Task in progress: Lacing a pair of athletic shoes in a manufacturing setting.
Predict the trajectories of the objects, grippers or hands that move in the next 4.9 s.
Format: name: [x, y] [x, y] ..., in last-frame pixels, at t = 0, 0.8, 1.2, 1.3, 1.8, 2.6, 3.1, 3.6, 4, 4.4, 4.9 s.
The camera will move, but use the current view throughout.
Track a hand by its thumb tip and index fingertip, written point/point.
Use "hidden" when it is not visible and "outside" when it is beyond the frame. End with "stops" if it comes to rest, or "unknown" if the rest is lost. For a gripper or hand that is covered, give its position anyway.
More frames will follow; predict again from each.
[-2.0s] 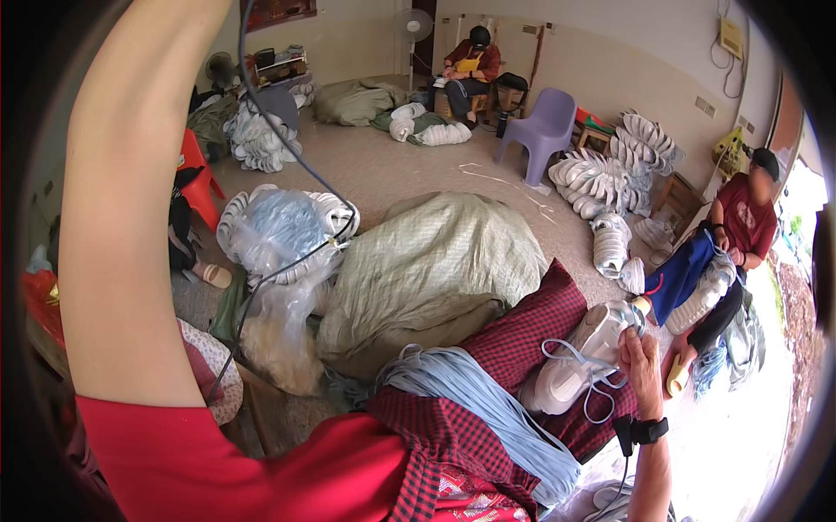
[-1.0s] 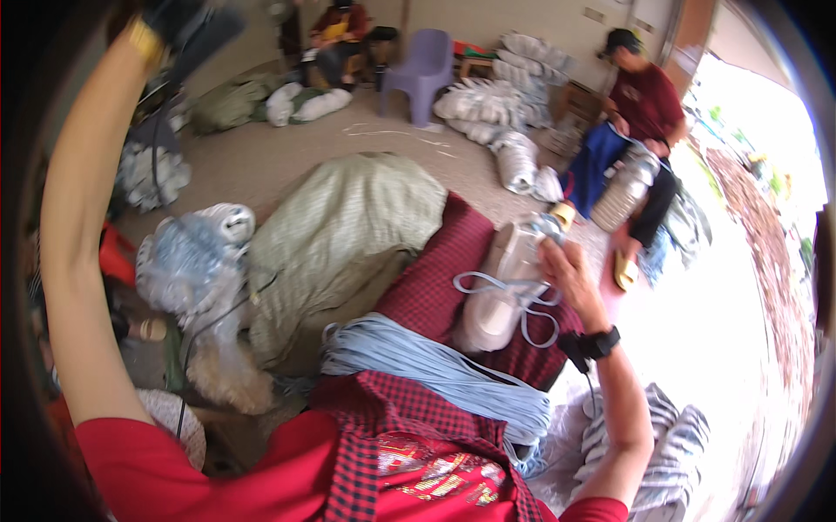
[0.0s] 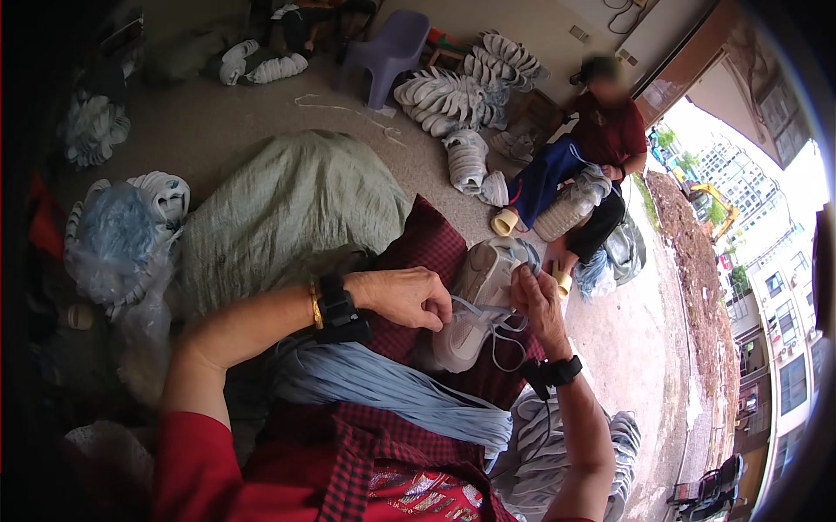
light blue shoelace: [494, 317] [492, 323] [492, 317] [491, 315] [492, 321] [503, 327] [503, 323] [549, 260] [546, 242] [526, 283] [513, 285]
white athletic shoe: [478, 305] [477, 305] [477, 305] [477, 305] [469, 319] [480, 319] [484, 311] [480, 302] [465, 294] [478, 300] [474, 300]
left hand: [437, 327]/[443, 319] [444, 320]/[456, 313] [470, 301]/[477, 293] [475, 285]/[480, 278] [476, 295]/[477, 284] [497, 311]/[494, 289] [499, 286]/[502, 266] [460, 338]/[492, 264] [457, 333]/[490, 266] [460, 312]/[462, 307] [451, 304]/[453, 298]
right hand: [525, 267]/[515, 289] [517, 267]/[507, 292] [524, 260]/[514, 275] [535, 245]/[517, 266] [512, 249]/[507, 253] [545, 229]/[528, 250] [560, 210]/[542, 234] [600, 141]/[592, 141] [630, 60]/[625, 107] [595, 212]/[577, 228] [504, 316]/[503, 321]

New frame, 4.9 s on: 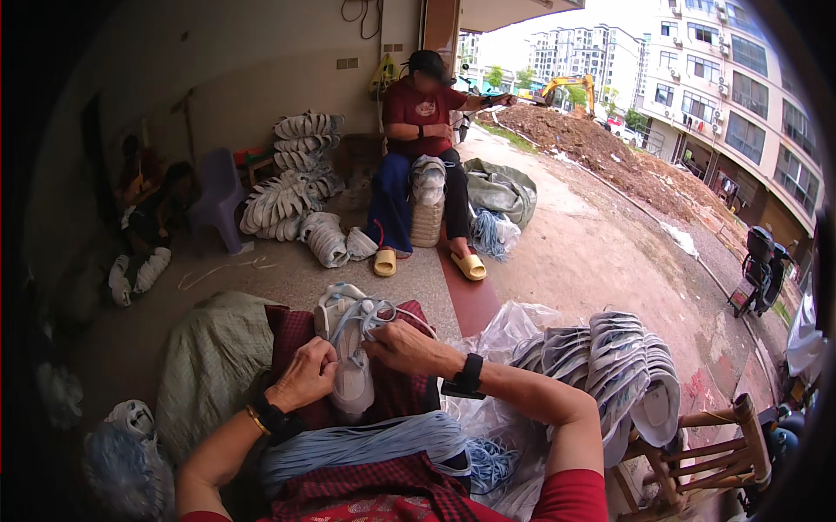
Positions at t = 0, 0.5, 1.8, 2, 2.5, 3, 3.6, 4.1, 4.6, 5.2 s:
light blue shoelace: [363, 317] [363, 324] [359, 329] [352, 330] [347, 294] [339, 270] [375, 353] [323, 379] [316, 365] [311, 363]
white athletic shoe: [347, 350] [347, 356] [336, 358] [330, 360] [353, 348] [338, 355] [296, 362] stops
left hand: [333, 365]/[331, 360] [338, 370]/[336, 362] [338, 367]/[335, 362] [343, 372]/[333, 363] [361, 380]/[334, 374] [354, 384]/[335, 366] [196, 92]/[193, 99] unknown
right hand: [368, 346]/[378, 349] [370, 366]/[376, 354] [364, 366]/[370, 358] [367, 330]/[387, 339] [286, 142]/[317, 150] [336, 163]/[356, 178] [396, 326]/[406, 352] [294, 425]/[267, 406] [283, 350]/[279, 362] [278, 308]/[266, 330]

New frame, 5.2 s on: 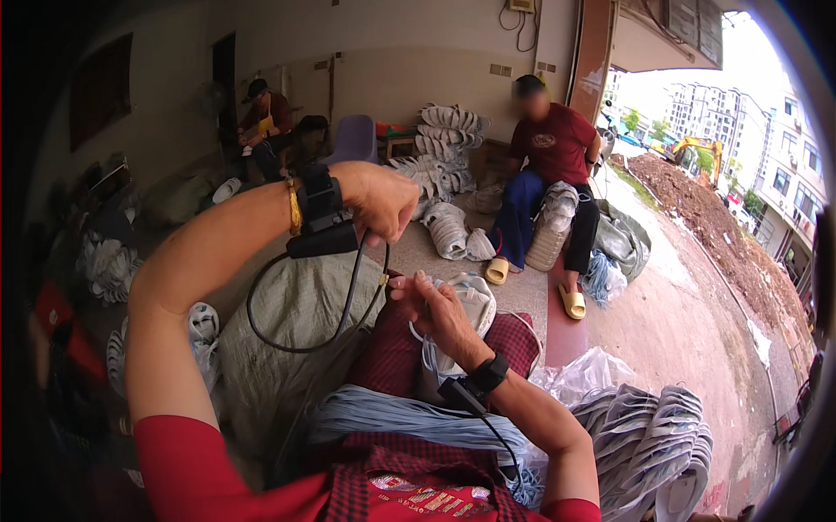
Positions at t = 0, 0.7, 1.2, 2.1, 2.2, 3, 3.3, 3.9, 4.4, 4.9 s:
light blue shoelace: [426, 333] [428, 340] [444, 272] [431, 288] [432, 287] [416, 326] [410, 334] [413, 323] [408, 324] [406, 339]
left hand: [387, 236]/[377, 238] [359, 162]/[355, 161] [400, 212]/[396, 206] [400, 243]/[391, 244] [401, 241]/[392, 242] [325, 365]/[333, 344] [318, 397]/[329, 369] [335, 345]/[341, 325] [327, 322]/[329, 312] [332, 314]/[331, 308]
right hand: [416, 273]/[393, 289] [414, 288]/[399, 297] [397, 253]/[393, 256] [387, 290]/[392, 291] [387, 290]/[393, 292] [367, 335]/[376, 332] [360, 345]/[370, 340] [364, 337]/[374, 327] [369, 337]/[370, 341] [372, 333]/[364, 339]

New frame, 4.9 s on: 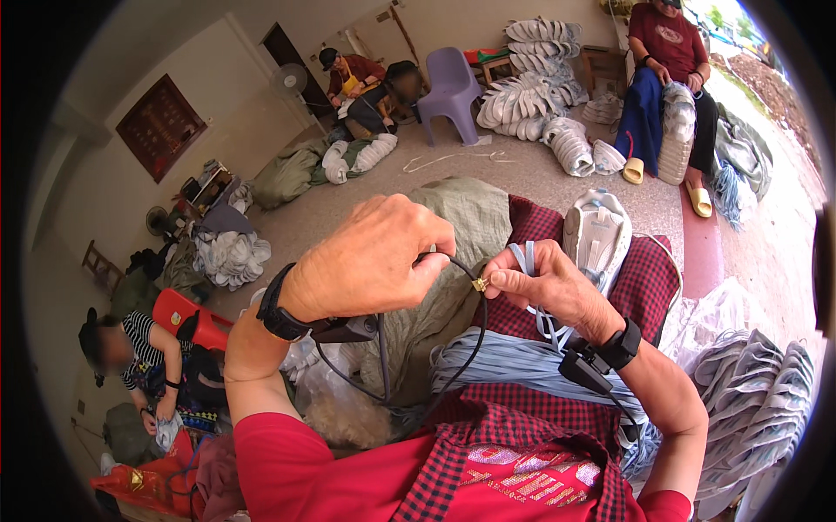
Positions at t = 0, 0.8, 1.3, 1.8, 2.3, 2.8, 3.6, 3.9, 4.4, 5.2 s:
light blue shoelace: [530, 277] [531, 270] [631, 273] [634, 292] [608, 224] [591, 248] [657, 192] [626, 232] [588, 268] [602, 271]
left hand: [438, 259]/[438, 252] [420, 272]/[417, 266] [444, 253]/[447, 246] [600, 264]/[602, 254] [411, 257]/[418, 260] [470, 233]/[493, 246] [606, 255]/[600, 256] [512, 193]/[526, 208] [415, 196]/[416, 199] [462, 227]/[466, 223]
right hand: [490, 274]/[484, 281] [493, 282]/[488, 277] [694, 168]/[664, 167] unknown

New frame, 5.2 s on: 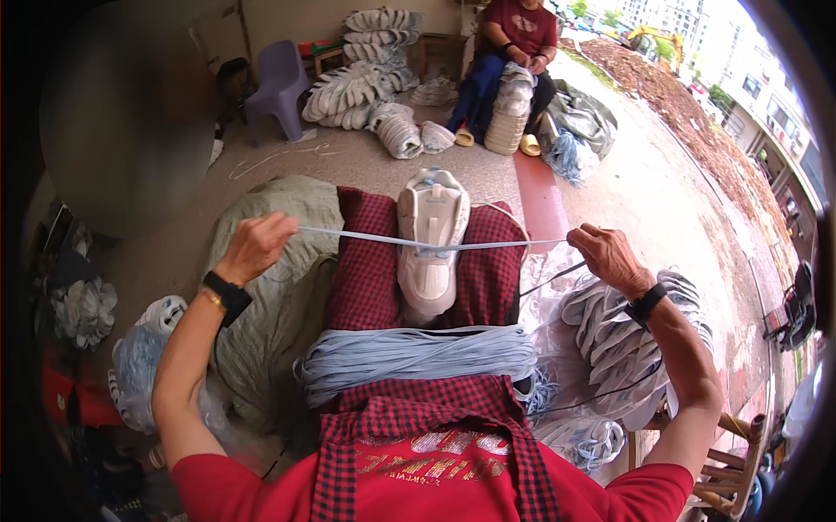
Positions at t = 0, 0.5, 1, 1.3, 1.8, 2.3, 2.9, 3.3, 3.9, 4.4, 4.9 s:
light blue shoelace: [438, 247] [413, 246] [409, 254] [416, 259] [421, 256] [422, 254] [420, 255] [423, 257] [417, 259] [421, 274] [438, 258]
right hand: [578, 243]/[576, 238] [764, 271]/[762, 261] [662, 237]/[661, 228] [466, 224]/[464, 222] [465, 257]/[472, 248] [453, 246]/[469, 239] [451, 247]/[467, 242] [449, 252]/[459, 239] [455, 249]/[448, 248] [449, 238]/[451, 238] [447, 195]/[439, 214]

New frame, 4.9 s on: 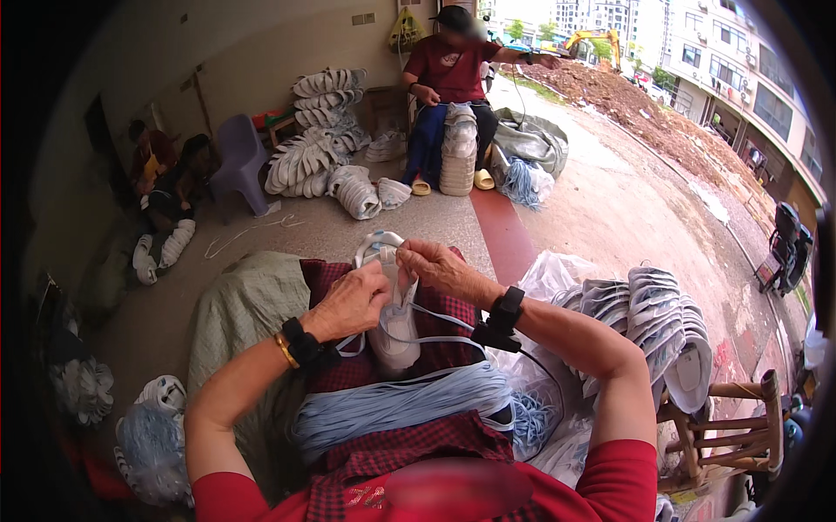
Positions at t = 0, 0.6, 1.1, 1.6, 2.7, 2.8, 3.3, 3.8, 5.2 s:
light blue shoelace: [405, 311] [413, 304] [386, 310] [394, 312] [421, 298] [402, 302] [399, 297] [408, 298] [365, 293]
left hand: [385, 296]/[381, 296] [411, 271]/[421, 265] [385, 170]/[403, 176] [400, 202]/[418, 225] [288, 270]/[278, 255] [343, 294]/[339, 287] [376, 307]/[371, 301] [395, 320]/[391, 312] [245, 278]/[243, 281]
right hand: [403, 252]/[400, 269] [404, 208]/[403, 227] [405, 204]/[401, 213] [427, 230]/[419, 215] [518, 260]/[527, 263] [468, 264]/[470, 264] [441, 261]/[456, 269] [439, 280]/[429, 268] [424, 299]/[420, 290]

